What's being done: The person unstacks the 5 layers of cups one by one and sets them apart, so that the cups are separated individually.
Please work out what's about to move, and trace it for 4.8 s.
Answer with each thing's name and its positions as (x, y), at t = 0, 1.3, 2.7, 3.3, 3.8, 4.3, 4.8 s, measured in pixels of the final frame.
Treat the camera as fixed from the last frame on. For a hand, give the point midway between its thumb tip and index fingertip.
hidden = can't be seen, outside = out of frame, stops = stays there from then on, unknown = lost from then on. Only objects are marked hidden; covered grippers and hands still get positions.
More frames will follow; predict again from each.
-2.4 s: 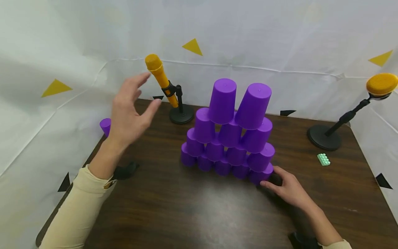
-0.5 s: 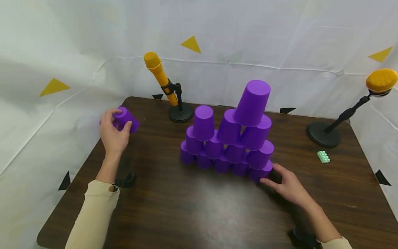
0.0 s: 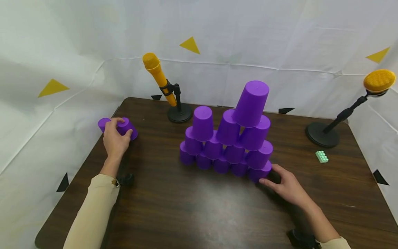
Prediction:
purple plastic cup: (251, 104) (251, 104) (250, 102) (146, 104) (138, 127) (140, 130) (140, 131)
left hand: (132, 125) (128, 113) (254, 101) (149, 105) (143, 126) stops

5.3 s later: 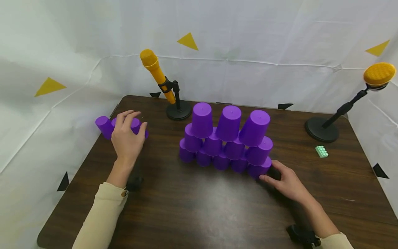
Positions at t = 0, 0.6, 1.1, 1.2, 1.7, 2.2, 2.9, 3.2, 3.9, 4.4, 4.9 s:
purple plastic cup: (202, 120) (202, 120) (203, 119) (200, 119) (151, 117) (153, 128) stops
left hand: (148, 118) (205, 117) (206, 118) (203, 118) (153, 114) (158, 126) (159, 127) (158, 127) (169, 114) (228, 118) (232, 120)

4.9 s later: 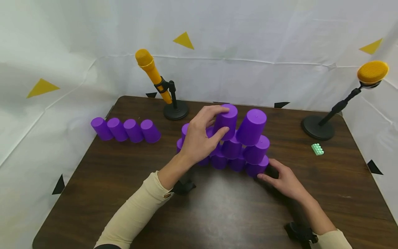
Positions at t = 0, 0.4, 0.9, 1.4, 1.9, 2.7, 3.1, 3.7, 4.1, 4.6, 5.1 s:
purple plastic cup: (226, 122) (211, 121) (118, 136) (97, 144) (97, 142) (93, 140) stops
purple plastic cup: (251, 127) (251, 127) (251, 127) (251, 127) (251, 127) (251, 127) (251, 127) (251, 127) (254, 124) (187, 138) (114, 145)
left hand: (229, 119) (210, 121) (120, 133) (100, 141) (99, 139) (99, 132) (175, 131) (255, 125) (257, 124) (186, 137) (117, 143)

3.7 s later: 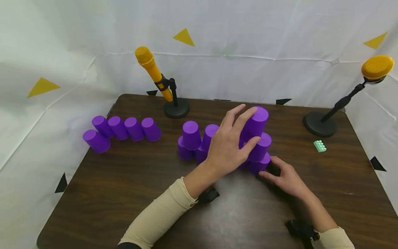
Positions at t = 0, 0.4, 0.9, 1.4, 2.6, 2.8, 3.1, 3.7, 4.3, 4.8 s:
purple plastic cup: (256, 123) (256, 121) (188, 136) (115, 144) (113, 141) stops
purple plastic cup: (192, 136) (192, 136) (192, 136) (192, 136) (192, 136) (192, 136) (192, 136) (192, 136) (191, 135) (157, 136)
left hand: (257, 123) (259, 122) (187, 135) (118, 141) (118, 138) (116, 138) (115, 132) (190, 134) (197, 133) (161, 134)

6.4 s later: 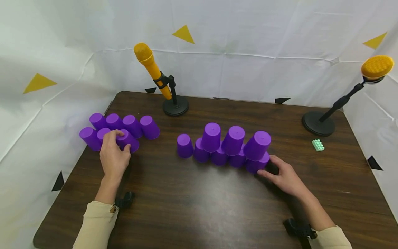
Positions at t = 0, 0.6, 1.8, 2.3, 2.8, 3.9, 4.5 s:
purple plastic cup: (211, 137) (211, 137) (201, 137) (146, 138) (144, 141) stops
left hand: (131, 139) (162, 129) (206, 137) (152, 138) (149, 140) (148, 139) (201, 138)

